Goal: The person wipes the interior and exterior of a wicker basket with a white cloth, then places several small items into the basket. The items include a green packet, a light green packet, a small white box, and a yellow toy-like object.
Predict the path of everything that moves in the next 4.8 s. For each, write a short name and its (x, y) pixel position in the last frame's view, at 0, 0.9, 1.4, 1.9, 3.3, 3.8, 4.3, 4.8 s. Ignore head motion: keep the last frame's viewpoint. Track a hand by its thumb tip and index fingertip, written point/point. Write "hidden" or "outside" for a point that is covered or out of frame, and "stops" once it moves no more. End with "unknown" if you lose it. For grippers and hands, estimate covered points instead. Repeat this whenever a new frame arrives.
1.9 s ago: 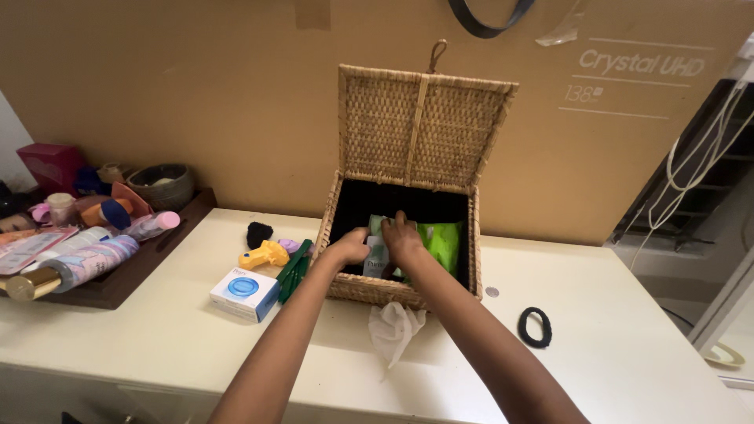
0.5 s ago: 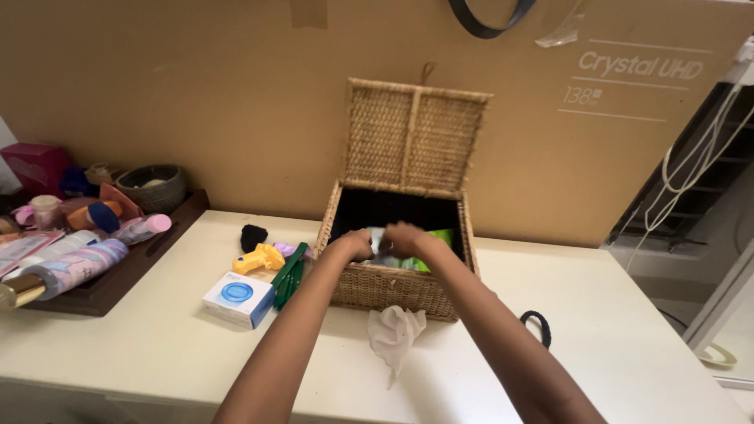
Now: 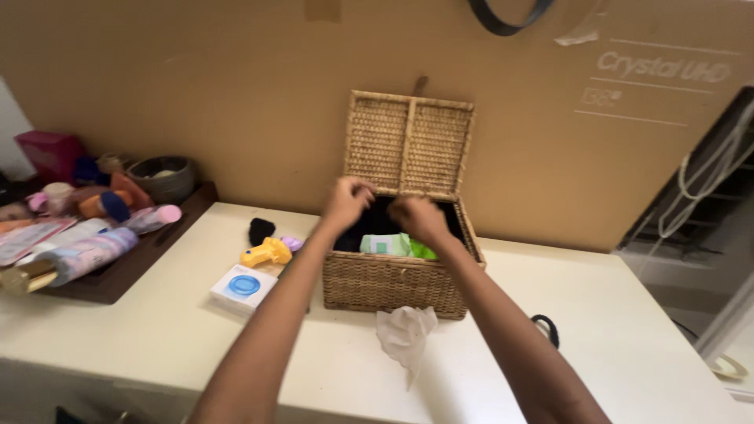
wicker basket with lid: (398, 245) (398, 245) (398, 245) (398, 245) (403, 244) (403, 244) (406, 249) (405, 227)
small white box with blue circle: (244, 290) (255, 290) (262, 242) (380, 209) (394, 230) (401, 229) stops
left hand: (369, 188)/(375, 187) (275, 289)/(238, 282) (273, 234)/(261, 237) (358, 185)/(341, 195) (347, 228)/(335, 227) (342, 220)/(336, 226) (339, 221)/(337, 227) (341, 208)/(335, 206)
right hand: (396, 218)/(394, 212) (379, 219)/(379, 211) (384, 199)/(379, 203) (386, 203)/(384, 198) (388, 264)/(367, 252) (385, 235)/(377, 220) (445, 220)/(445, 209) (463, 220)/(448, 184)

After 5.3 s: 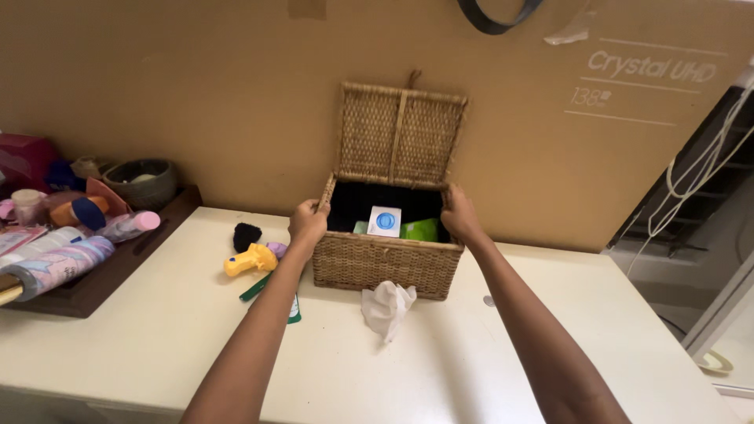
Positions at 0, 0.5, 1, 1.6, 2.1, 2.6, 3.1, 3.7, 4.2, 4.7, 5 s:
bunch of dark green sachets: (265, 292) (265, 292) (274, 284) (285, 263) (289, 284) (328, 227) (386, 197) (340, 238) (343, 236) (342, 239) (347, 237)
left hand: (327, 204)/(322, 204) (286, 228)/(283, 232) (291, 286)/(279, 277) (304, 262)/(292, 257) (314, 271)/(307, 276) (332, 214)/(325, 206) (330, 231)/(322, 224) (321, 245)/(316, 227) (321, 244)/(316, 226) (321, 242)/(316, 228) (326, 235)/(321, 230)
right hand: (448, 205)/(442, 183) (395, 199)/(391, 190) (313, 292)/(307, 278) (308, 278)/(304, 267) (304, 312)/(307, 280) (333, 256)/(330, 247) (403, 212)/(404, 209) (358, 217)/(353, 217) (354, 214)/(350, 215) (347, 235)/(336, 228) (363, 213)/(357, 203)

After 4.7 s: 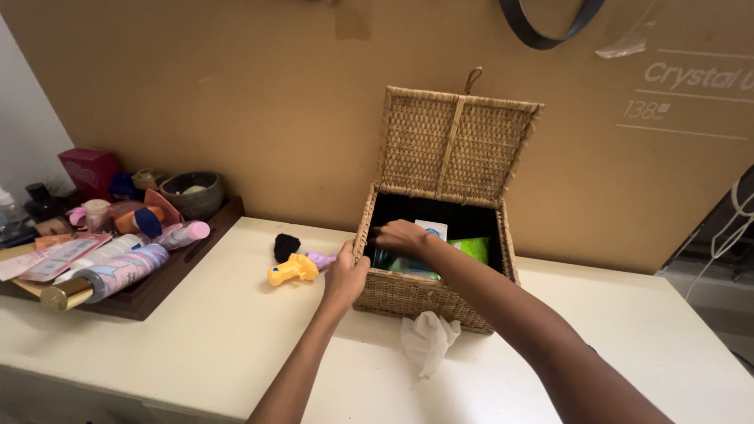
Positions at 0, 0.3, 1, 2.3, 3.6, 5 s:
wicker basket with lid: (435, 250) (435, 256) (442, 265) stops
yellow and purple toy: (298, 267) (298, 267) (308, 271) (405, 231) hidden hidden
white cloth: (429, 340) (429, 340) (429, 340) (429, 340) (429, 340) (452, 296)
left hand: (364, 259)/(359, 244) (368, 251)/(362, 246) (311, 268)/(310, 250) (378, 234)/(376, 227) (429, 266)/(411, 254) (436, 292)/(426, 286)
right hand: (386, 251)/(376, 244) (406, 230)/(400, 220) (560, 288)/(552, 280) (421, 245)/(422, 191) (472, 231)/(465, 226) (462, 295)/(460, 279)

